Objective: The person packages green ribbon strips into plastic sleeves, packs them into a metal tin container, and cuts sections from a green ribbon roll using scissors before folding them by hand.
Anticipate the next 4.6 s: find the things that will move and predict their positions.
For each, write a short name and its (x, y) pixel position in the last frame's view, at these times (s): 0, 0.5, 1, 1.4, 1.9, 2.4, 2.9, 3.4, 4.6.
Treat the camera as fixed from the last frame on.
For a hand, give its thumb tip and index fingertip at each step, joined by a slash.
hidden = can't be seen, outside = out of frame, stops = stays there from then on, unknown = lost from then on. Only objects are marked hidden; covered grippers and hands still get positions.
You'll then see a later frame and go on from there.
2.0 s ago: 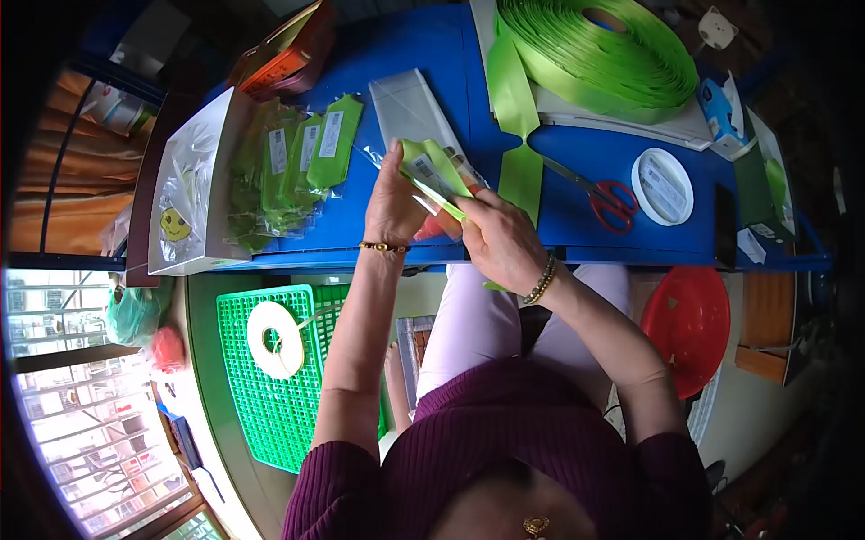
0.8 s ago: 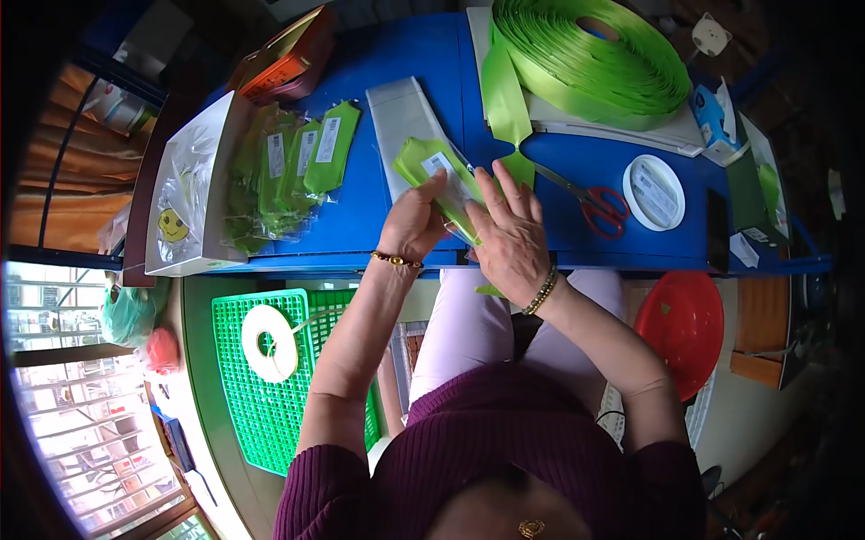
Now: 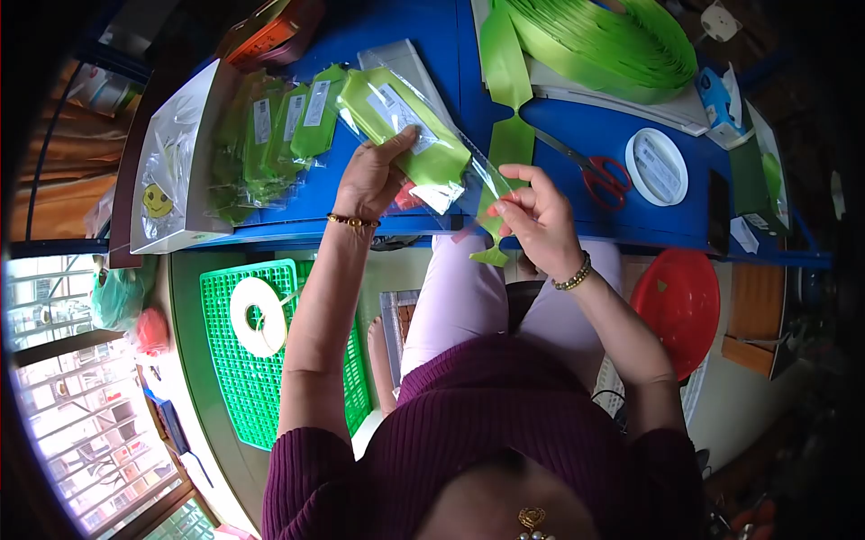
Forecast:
clear sleeve of green ribbon strips with label: (403, 128) (407, 133) (410, 135) (410, 137) (410, 139) (405, 139) (422, 139) (411, 148) (403, 104)
thin red peel-off strip: hidden (421, 194) (410, 183) (489, 191) (605, 215) (705, 247) hidden hidden hidden
left hand: (409, 129)/(417, 123) (409, 185)/(415, 202) (419, 189)/(424, 192) (410, 187)/(416, 191) (411, 186)/(417, 190) (396, 190)/(404, 197) (406, 231)/(439, 191) (400, 221)/(405, 216) (382, 162)/(383, 158)
right hand: (499, 204)/(502, 173) (452, 183)/(456, 156) (427, 205)/(435, 197) (428, 215)/(435, 202) (426, 213)/(430, 208) (740, 279)/(732, 276) (677, 320)/(691, 309) (503, 210)/(479, 187) (438, 152)/(444, 146)

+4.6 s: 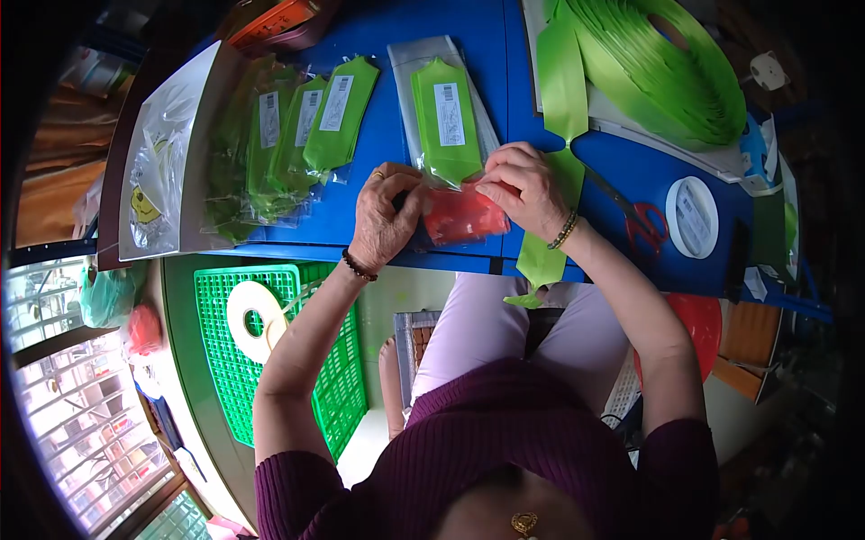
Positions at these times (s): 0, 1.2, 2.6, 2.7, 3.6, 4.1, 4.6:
clear sleeve of green ribbon strips with label: (447, 121) (456, 120) (358, 128) stops
green plastic crate: (277, 354) (277, 354) (277, 354) (274, 357) (328, 364) stops
cream ribbon roll: (255, 321) (255, 321) (255, 321) (255, 321) (255, 321) (317, 328) (318, 326)
left hand: (419, 190)/(420, 185) (418, 171)/(405, 187) (321, 367)/(309, 369) (320, 381)/(306, 380) (382, 394)/(374, 389) (310, 360)/(308, 375) (312, 356)/(312, 366)
right hand: (484, 185)/(492, 180) (485, 184)/(490, 169) (440, 300)/(426, 298) (438, 312)/(425, 309) (442, 342)/(435, 339) (396, 369)/(391, 365) (401, 369)/(400, 364)

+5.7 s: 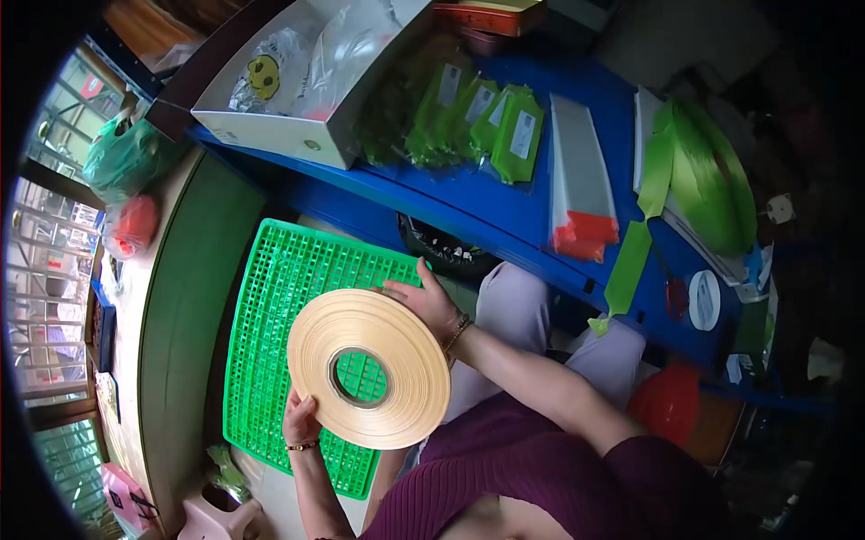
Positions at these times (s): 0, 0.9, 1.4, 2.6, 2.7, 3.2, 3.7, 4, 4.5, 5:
cream ribbon roll: (365, 371) (264, 383) (353, 380) (304, 422) (305, 423) (303, 416) stops
orange metal tin with gold interior: (489, 13) (489, 13) (489, 13) (489, 13) outside (486, 1) (478, 124) (354, 369) (337, 331) (337, 329)
left hand: (309, 398)/(310, 367) (236, 429)/(237, 408) (282, 400)/(285, 366) (306, 457)/(316, 463) (299, 453)/(303, 461) (307, 401)/(303, 400) (266, 345)/(315, 311) (277, 439)/(285, 406) (304, 376)/(298, 371) (294, 391)/(298, 398)
right hand: (418, 259)/(376, 284) (384, 392)/(385, 390) (425, 312)/(403, 326) (517, 54)/(513, 37) (515, 32)/(510, 8) (516, 26)/(523, 25) (624, 167)/(630, 157) (470, 338)/(466, 338) (550, 343)/(548, 330) (674, 301)/(677, 285)

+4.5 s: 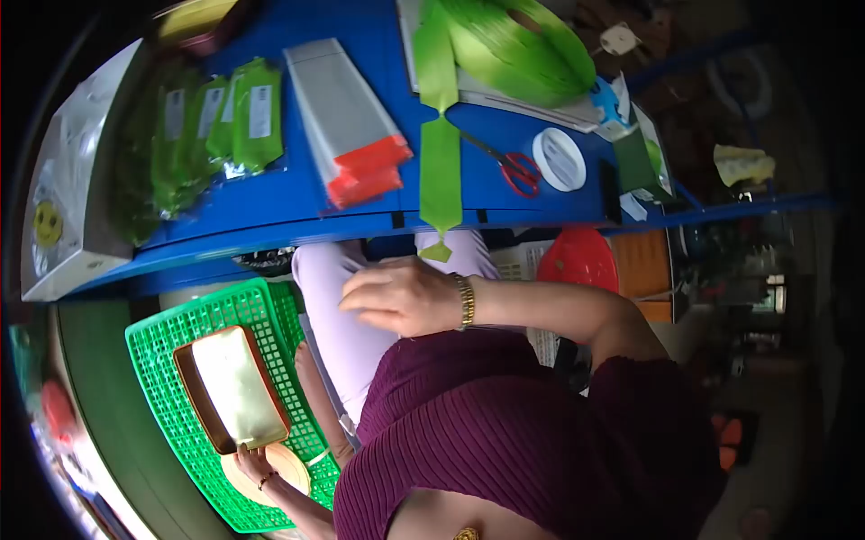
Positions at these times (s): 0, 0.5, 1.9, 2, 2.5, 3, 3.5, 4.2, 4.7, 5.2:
red-handled scissors: (504, 162) (507, 168) (312, 376) (306, 391) (263, 367) (253, 471) outside (277, 504) (298, 494) (305, 482)
left hand: (239, 442)/(233, 439) (241, 460)/(248, 463) (288, 526)/(291, 522) outside outside unknown
right hand: (366, 317)/(351, 307) (520, 178)/(516, 161) (347, 391)/(332, 374) (341, 405)/(329, 392) (295, 394)/(287, 372) (278, 466)/(261, 448) (302, 537)/(288, 521) (310, 498)/(289, 477) (323, 488)/(308, 473) (326, 477)/(316, 462)

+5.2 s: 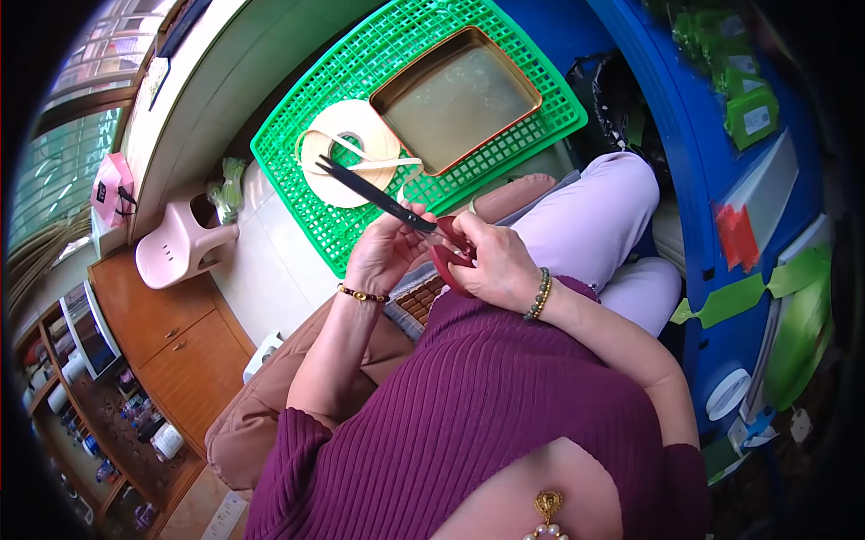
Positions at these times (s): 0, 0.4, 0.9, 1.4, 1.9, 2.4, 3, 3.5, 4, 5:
orange metal tin with gold interior: (456, 100) (456, 100) (456, 100) (456, 100) (456, 100) (456, 100) (456, 100) (456, 100) (456, 100) (444, 73)
red-handled scissors: (423, 227) (461, 248) (442, 239) (730, 345) (727, 410) (733, 377) (732, 370) stops
cut length of cream ribbon: hidden hidden (328, 226) (593, 274) (687, 344) (754, 269) (441, 103) (417, 127) (439, 70) (459, 107)
left hand: (401, 198)/(421, 209) (346, 199)/(359, 205) (287, 214)/(289, 222) (597, 275)/(586, 279) (688, 347)/(679, 338) (771, 262)/(757, 249) outside (243, 18)/(252, 20) (408, 102)/(404, 79) (450, 114)/(458, 107)
right hand: (444, 255)/(460, 237) (476, 286)/(486, 282) (465, 291)/(491, 269) (705, 368)/(721, 366) (710, 420)/(717, 427) (726, 388)/(731, 389) (512, 230)/(508, 204) (574, 238)/(570, 242) (482, 137)/(480, 143) (506, 171)/(509, 175)

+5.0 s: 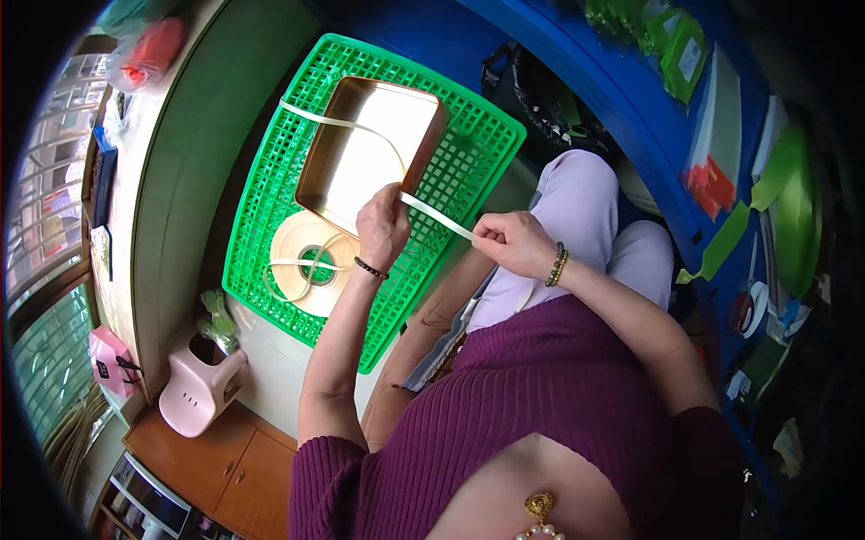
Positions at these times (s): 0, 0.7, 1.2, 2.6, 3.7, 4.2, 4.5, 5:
clear sleeve of green ribbon strips with label: (685, 61) (685, 61) (685, 61) (685, 61) (685, 61) (690, 61) (689, 60) (702, 42)
clear sleeve of green ribbon strips with label: (674, 31) (674, 31) (674, 31) (674, 31) (674, 31) (674, 31) (685, 41) (701, 33)
orange metal tin with gold interior: (372, 155) (362, 154) (380, 157) (410, 167) (439, 147) stops
cut length of cream ribbon: (406, 197) (388, 194) (411, 199) (401, 185) (422, 108) stops
left hand: (398, 201)/(402, 189) (384, 201)/(395, 184) (407, 214)/(418, 191) (417, 209)/(397, 168) (686, 52)/(687, 33) (678, 68)/(667, 42) (680, 61)/(671, 32) (677, 58)/(678, 49)
right hand: (478, 242)/(482, 242) (463, 223)/(458, 212) (470, 223)/(467, 207) (501, 220)/(489, 205) (701, 58)/(680, 18) (697, 59)/(690, 15) (699, 56)/(700, 28) (692, 8)/outside

